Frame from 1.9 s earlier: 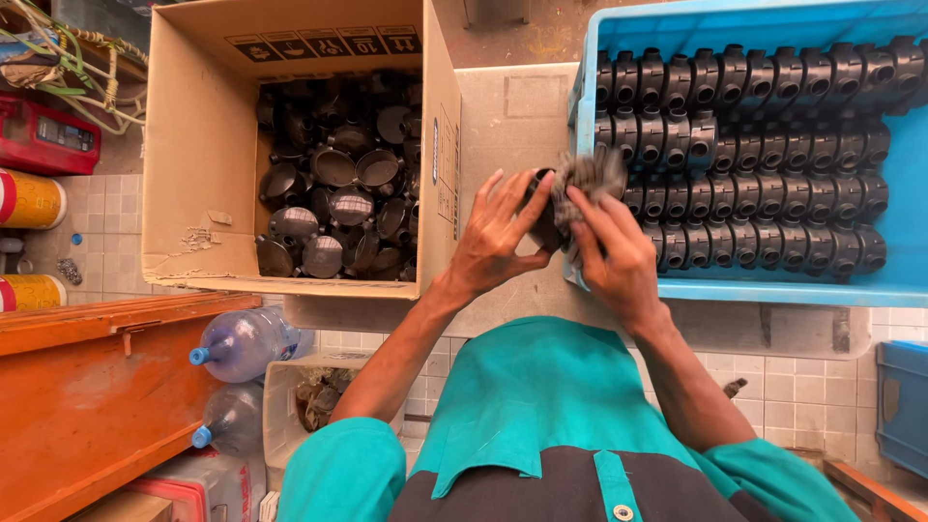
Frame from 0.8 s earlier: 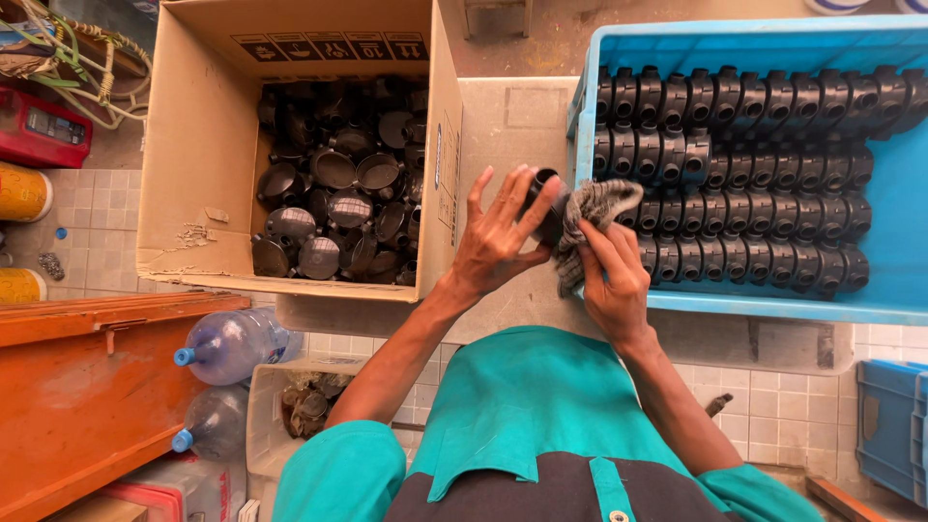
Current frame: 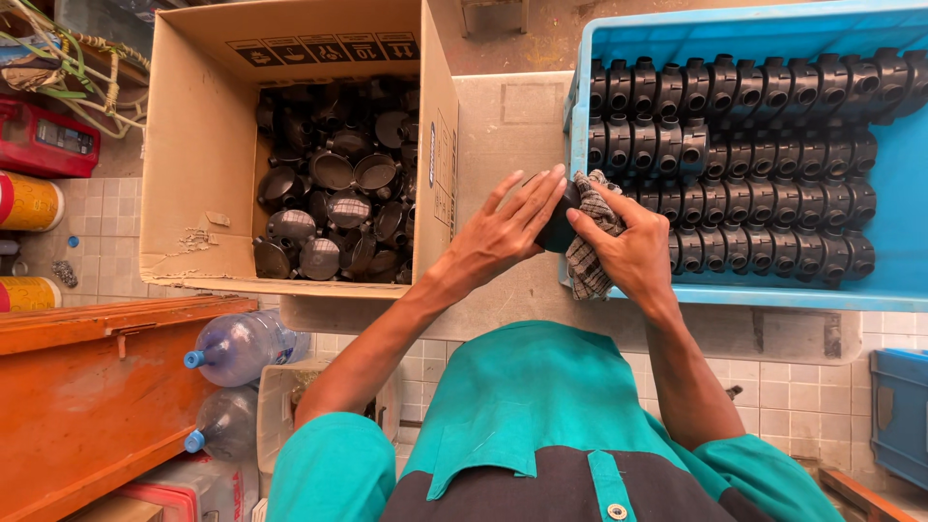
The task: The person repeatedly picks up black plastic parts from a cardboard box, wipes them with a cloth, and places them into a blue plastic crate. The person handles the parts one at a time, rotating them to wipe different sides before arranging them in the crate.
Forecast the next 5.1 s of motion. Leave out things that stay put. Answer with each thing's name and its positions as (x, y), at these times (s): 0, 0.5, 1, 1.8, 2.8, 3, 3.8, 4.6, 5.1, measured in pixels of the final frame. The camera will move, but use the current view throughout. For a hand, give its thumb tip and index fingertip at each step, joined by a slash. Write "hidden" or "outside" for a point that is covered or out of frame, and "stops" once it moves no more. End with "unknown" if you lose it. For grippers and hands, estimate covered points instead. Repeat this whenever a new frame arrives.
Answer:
black round plastic junction box: (560, 215) (544, 195) (541, 212) (543, 219) (533, 207) (535, 205) (554, 216) (528, 210) (517, 214)
gray checkered cloth: (592, 239) (590, 196) (585, 224) (576, 253) (581, 212) (584, 216) (604, 224) (593, 260) (593, 234)
left hand: (540, 245)/(570, 188) (536, 221)/(547, 163) (544, 238)/(540, 180) (560, 260)/(548, 176) (542, 240)/(552, 177) (540, 240)/(548, 173) (546, 270)/(544, 180) (522, 241)/(514, 175) (525, 252)/(487, 180)
right hand: (565, 213)/(586, 180) (565, 220)/(572, 175) (556, 235)/(579, 200) (562, 221)/(572, 191) (554, 238)/(562, 187) (568, 221)/(569, 182) (584, 224)/(595, 196) (580, 253)/(581, 232) (547, 261)/(549, 242)

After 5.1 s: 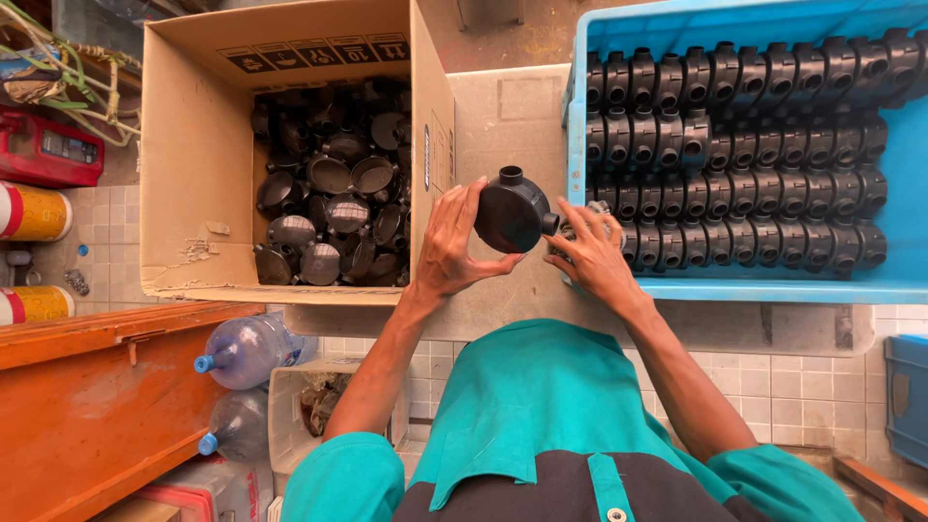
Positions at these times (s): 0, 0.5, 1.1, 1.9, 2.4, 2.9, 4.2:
black round plastic junction box: (512, 213) (525, 202) (703, 199) (740, 137) (734, 135) (730, 135) hidden
gray checkered cloth: (594, 228) (639, 235) stops
left hand: (522, 252)/(480, 180) (537, 238)/(494, 176) (664, 242)/(683, 176) (679, 181)/(698, 120) (673, 174)/(700, 118) (672, 176)/(705, 118) (377, 198)/(340, 149)
right hand: (547, 258)/(548, 238) (558, 249)/(575, 205) (666, 242)/(714, 172) (719, 171)/(740, 113) (711, 166)/(735, 113) (711, 175)/(747, 115) (419, 189)/(408, 148)

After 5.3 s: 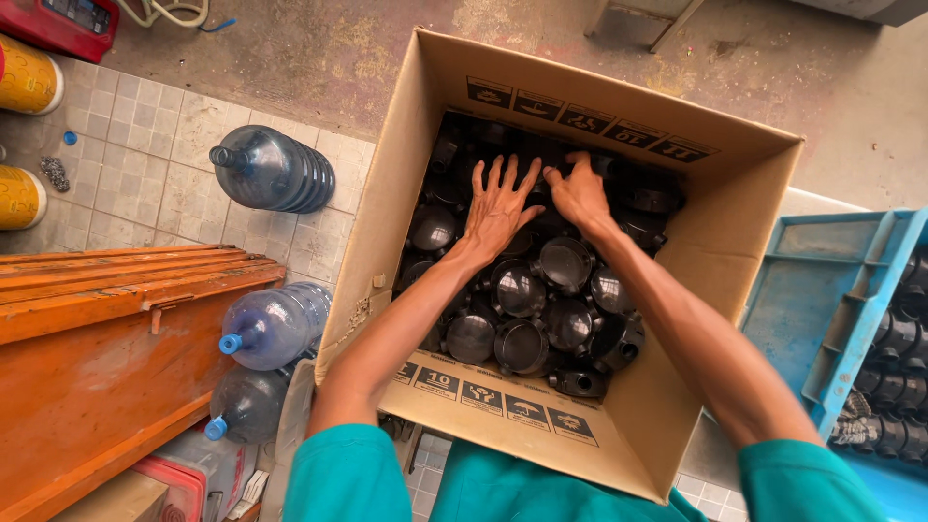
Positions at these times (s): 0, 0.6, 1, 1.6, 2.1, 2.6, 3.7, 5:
black round plastic junction box: hidden (724, 336) (896, 464) (859, 481) (825, 473) (848, 466) outside outside
gray checkered cloth: (858, 434) (858, 434) (858, 434) (858, 434) (784, 389) (893, 471) outside (844, 521)
left hand: (544, 206)/(539, 160) (700, 381)/(697, 308) outside/(879, 441) outside/(917, 466) (810, 510)/(836, 448) (821, 494)/(880, 458) outside outside
right hand: (548, 168)/(570, 158) (744, 379)/(782, 310) (900, 489)/outside (861, 479)/(832, 444) (759, 388)/(765, 373) (916, 476)/(900, 452) outside outside/(896, 449)

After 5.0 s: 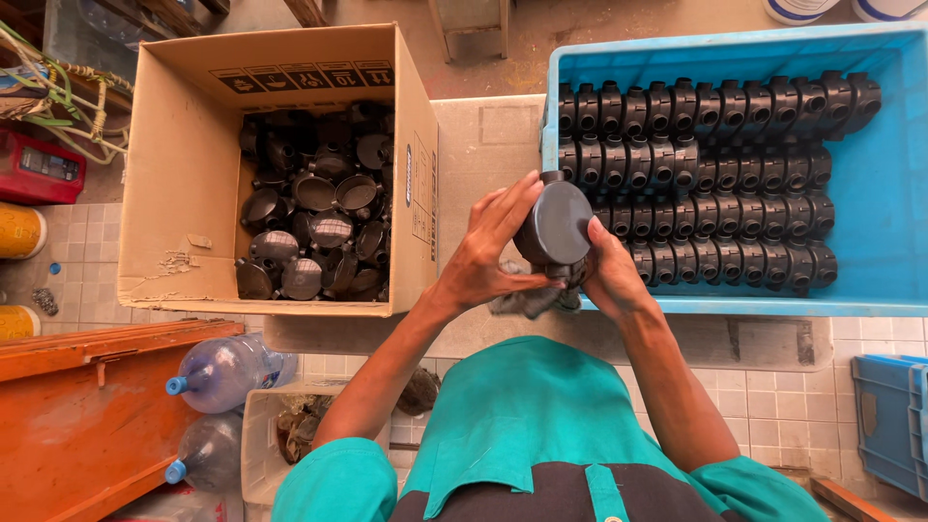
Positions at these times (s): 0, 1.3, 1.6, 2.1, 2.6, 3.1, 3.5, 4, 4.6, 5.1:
black round plastic junction box: (554, 223) (538, 229) (533, 225) (527, 214) (538, 229) (541, 225) (525, 215) (539, 215) stops
gray checkered cloth: (539, 294) (555, 207) (548, 212) (552, 229) (566, 232) (567, 240) (552, 227) (550, 224) (555, 232) (557, 221)
left hand: (567, 285)/(541, 185) (559, 263)/(538, 211) (555, 257)/(537, 210) (549, 250)/(524, 188) (562, 276)/(529, 184) (548, 268)/(537, 206) (542, 256)/(522, 196) (551, 254)/(546, 212) (559, 255)/(544, 195) (561, 254)/(528, 183)
right hand: (590, 212)/(557, 223) (558, 230)/(551, 207) (556, 237)/(549, 214) (539, 248)/(544, 220) (548, 242)/(553, 224) (540, 261)/(566, 228) (557, 257)/(557, 235) (557, 247)/(553, 222) (546, 261)/(556, 237) (549, 250)/(550, 227)

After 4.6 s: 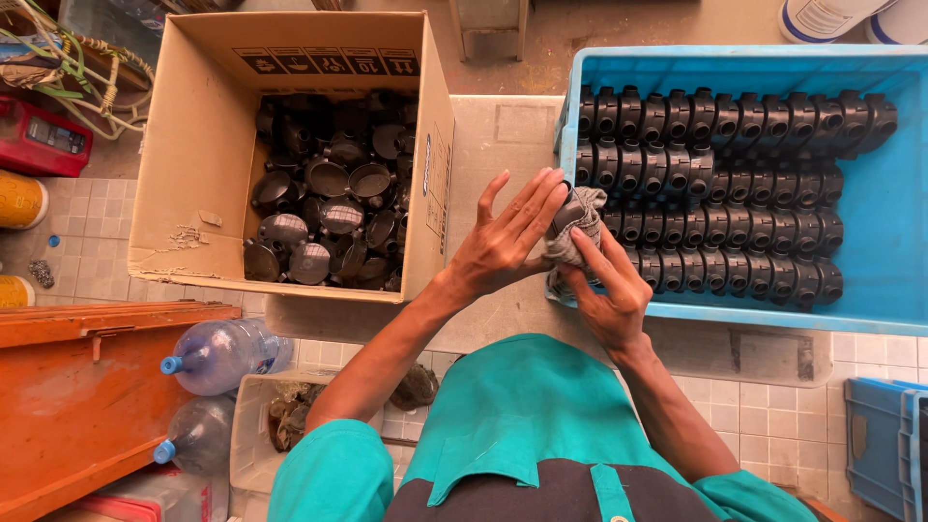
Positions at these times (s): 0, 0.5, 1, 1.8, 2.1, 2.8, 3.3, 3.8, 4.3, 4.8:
gray checkered cloth: (577, 228) (581, 216) (578, 250) (589, 263) (589, 249) (579, 246) (587, 259) (580, 261) (575, 247) (579, 239)
left hand: (577, 252)/(568, 190) (578, 252)/(552, 178) (577, 252)/(552, 176) (574, 273)/(570, 189) (563, 250)/(565, 188) (571, 234)/(580, 198) (574, 255)/(551, 171) (558, 251)/(569, 187) (567, 245)/(543, 166) (556, 247)/(573, 182)
right hand: (563, 258)/(575, 234) (568, 246)/(571, 223) (561, 244)/(587, 209) (579, 247)/(590, 214) (587, 279)/(590, 221) (584, 229)/(593, 222) (596, 242)/(606, 222) (585, 239)/(602, 208) (569, 244)/(566, 223) (579, 237)/(592, 213)

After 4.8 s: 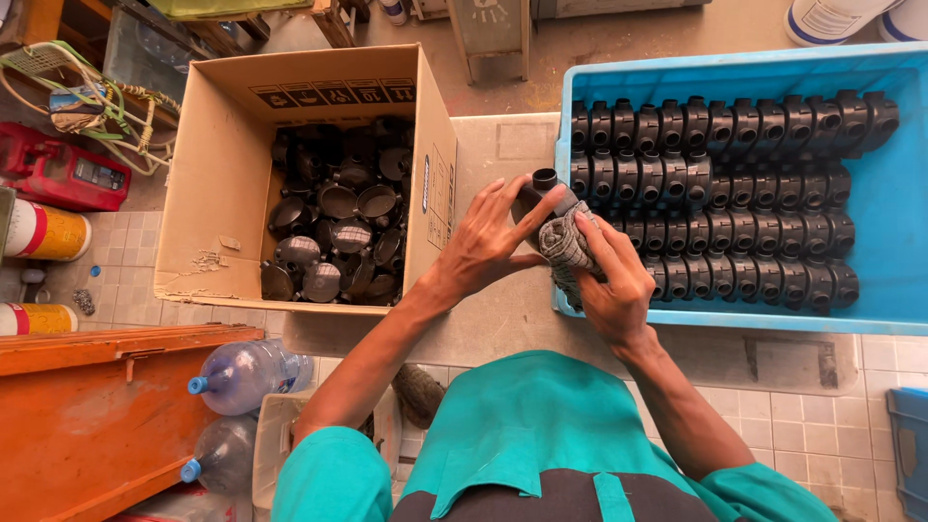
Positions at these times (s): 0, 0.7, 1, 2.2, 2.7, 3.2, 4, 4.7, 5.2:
black round plastic junction box: (547, 204) (536, 215) (535, 216) (548, 231) (546, 218) (494, 203) (580, 219) (750, 198) (743, 183)
gray checkered cloth: (568, 246) (568, 264) (580, 256) (586, 257) (570, 254) (611, 241) (566, 267) stops
left hand: (550, 255)/(558, 191) (541, 243)/(555, 215) (541, 232)/(558, 217) (543, 258)/(563, 197) (547, 240)/(538, 178) (507, 227)/(470, 169) (579, 272)/(554, 191) (712, 234)/(736, 187) (734, 210)/(738, 169)
right hand: (569, 244)/(578, 220) (566, 258)/(576, 237) (578, 250)/(578, 240) (575, 231)/(585, 202) (557, 248)/(575, 219) (605, 242)/(607, 230) (589, 247)/(637, 204) (741, 227)/(771, 174) (737, 215)/(750, 166)

